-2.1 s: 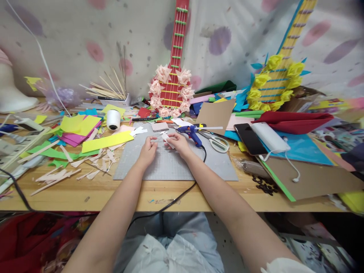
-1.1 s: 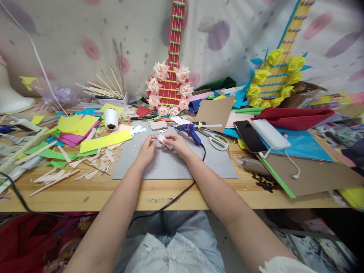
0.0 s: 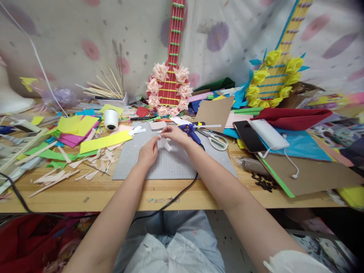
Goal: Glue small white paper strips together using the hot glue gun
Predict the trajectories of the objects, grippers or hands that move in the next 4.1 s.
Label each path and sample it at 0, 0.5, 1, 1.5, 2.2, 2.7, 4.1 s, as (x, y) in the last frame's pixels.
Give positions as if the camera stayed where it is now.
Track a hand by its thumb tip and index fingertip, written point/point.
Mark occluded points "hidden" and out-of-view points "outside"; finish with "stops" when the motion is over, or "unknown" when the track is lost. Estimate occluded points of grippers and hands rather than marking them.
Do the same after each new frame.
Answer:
small white paper strip: (164, 143) (164, 143) (163, 143) (163, 142) (161, 140) (161, 137) (164, 132)
left hand: (157, 143)/(161, 138) (156, 143)/(160, 139) (155, 139)/(152, 135) (156, 139)/(151, 135) (158, 139)/(147, 136) (158, 136)/(153, 133) (157, 135)/(146, 135)
right hand: (161, 135)/(162, 134) (162, 137)/(163, 133) (159, 137)/(159, 135) (158, 137)/(157, 134) (159, 138)/(161, 134) (160, 138)/(161, 133) (164, 133)/(168, 128)

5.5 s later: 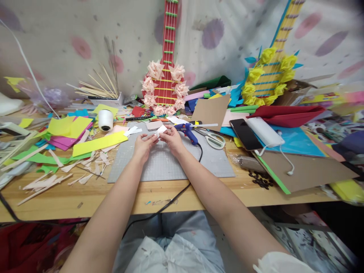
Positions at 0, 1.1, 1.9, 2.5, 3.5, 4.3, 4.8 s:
right hand: (159, 134)/(164, 128) (165, 135)/(170, 130) (161, 137)/(166, 130) (158, 139)/(167, 130) (164, 133)/(172, 127) (163, 133)/(170, 127) (158, 139)/(165, 129)

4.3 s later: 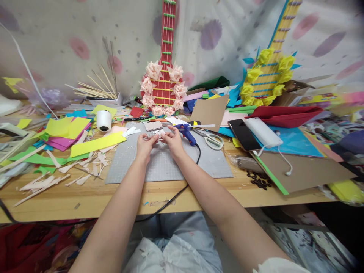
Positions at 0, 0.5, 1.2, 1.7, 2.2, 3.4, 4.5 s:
right hand: (161, 134)/(168, 128) (157, 140)/(164, 130) (160, 136)/(166, 129) (162, 135)/(168, 129) (162, 134)/(169, 129) (161, 134)/(168, 128) (156, 139)/(164, 131)

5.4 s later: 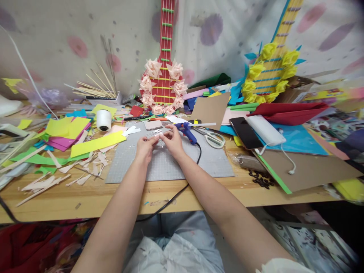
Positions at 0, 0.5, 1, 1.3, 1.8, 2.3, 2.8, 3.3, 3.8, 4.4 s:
blue hot glue gun: (185, 128) (185, 128) (185, 128) (185, 128) (185, 128) (185, 128) (185, 128) (185, 128) (183, 128) (175, 135)
small white paper strip: (160, 135) (158, 134) (159, 135) (158, 135) (159, 135) (157, 137) (158, 136) (153, 136) stops
left hand: (159, 136)/(147, 137) (157, 135)/(149, 137) (156, 135)/(149, 134) (156, 136)/(149, 134) (158, 136)/(145, 136) (157, 136)/(144, 137) (156, 134)/(148, 135) (153, 135)/(141, 136) stops
right hand: (160, 135)/(165, 128) (157, 139)/(163, 128) (157, 139)/(164, 129) (159, 136)/(165, 128) (160, 135)/(166, 128) (156, 140)/(162, 129) (159, 138)/(166, 129) (162, 144)/(165, 138) (181, 132)/(184, 131) (172, 141)/(175, 145)

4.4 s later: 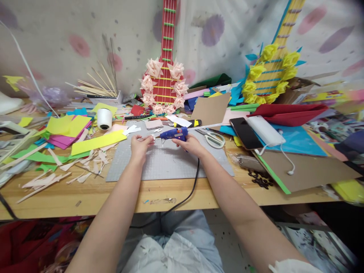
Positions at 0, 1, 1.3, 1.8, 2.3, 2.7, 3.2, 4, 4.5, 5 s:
blue hot glue gun: (175, 134) (175, 134) (175, 133) (177, 133) (177, 132) (187, 127) stops
right hand: (173, 140)/(176, 144) (172, 140)/(174, 142) (172, 139)/(175, 141) (174, 138)/(178, 143) (174, 138)/(178, 143) (184, 131)/(186, 132) (186, 133)/(194, 130) (161, 141)/(162, 144) stops

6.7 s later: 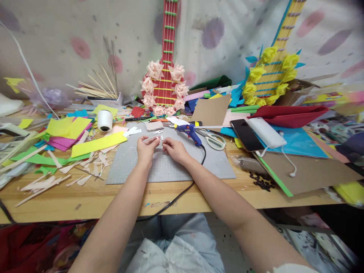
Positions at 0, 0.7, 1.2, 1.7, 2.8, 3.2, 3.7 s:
left hand: (160, 139)/(147, 138) (161, 139)/(149, 138) (160, 137)/(152, 136) (156, 137)/(153, 135) (161, 137)/(158, 140) (157, 134)/(158, 137) (164, 140)/(160, 137)

